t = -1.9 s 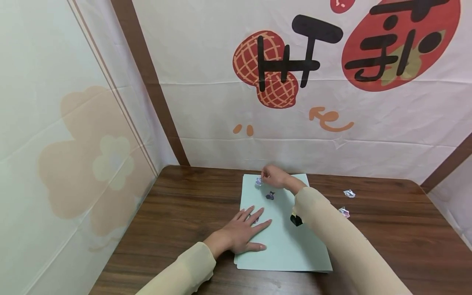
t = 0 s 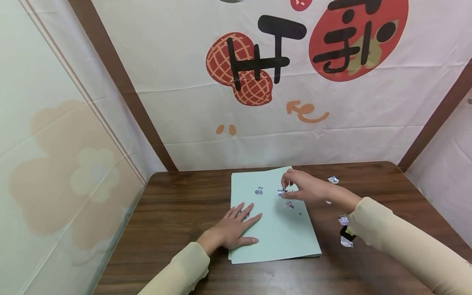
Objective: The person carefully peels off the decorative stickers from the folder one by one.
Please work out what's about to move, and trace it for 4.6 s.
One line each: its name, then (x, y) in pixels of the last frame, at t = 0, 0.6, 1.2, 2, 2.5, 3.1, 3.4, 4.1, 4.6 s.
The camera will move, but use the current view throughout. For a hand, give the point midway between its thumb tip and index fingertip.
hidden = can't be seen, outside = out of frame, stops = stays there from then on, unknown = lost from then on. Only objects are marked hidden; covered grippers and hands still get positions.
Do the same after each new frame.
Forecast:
purple cartoon sticker: (282, 193) (288, 199) (298, 209) (315, 235) (326, 257) (332, 269) stops
right hand: (273, 193) (279, 198) (288, 209) (306, 235) (315, 254) (321, 264) (322, 264) (320, 244) (303, 215)

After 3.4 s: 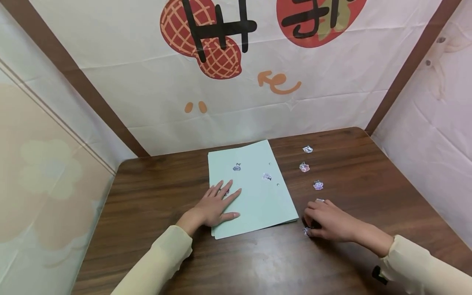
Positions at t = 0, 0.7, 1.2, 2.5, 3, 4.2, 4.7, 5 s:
right hand: (298, 230) (296, 211) (280, 187) (255, 173) stops

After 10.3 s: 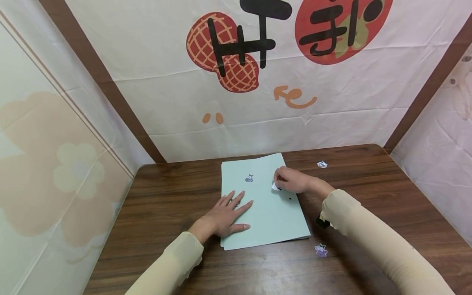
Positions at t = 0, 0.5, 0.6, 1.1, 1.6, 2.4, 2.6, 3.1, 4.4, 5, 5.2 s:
white and lilac cartoon sticker: (276, 187) (277, 187) (278, 187) (277, 189) (278, 198) (279, 208) (279, 212) (279, 223) (287, 256) stops
right hand: (265, 182) (268, 184) (268, 185) (267, 187) (268, 196) (269, 206) (268, 210) (268, 222) (275, 253) stops

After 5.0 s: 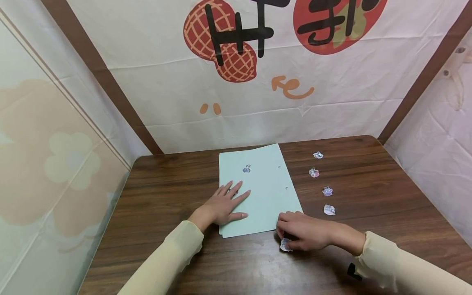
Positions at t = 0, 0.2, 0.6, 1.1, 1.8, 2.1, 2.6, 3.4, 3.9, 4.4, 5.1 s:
right hand: (274, 243) (274, 243) (273, 244) (273, 243) (268, 220) (267, 203) (258, 177) (244, 163) (236, 160) (236, 161) (235, 166)

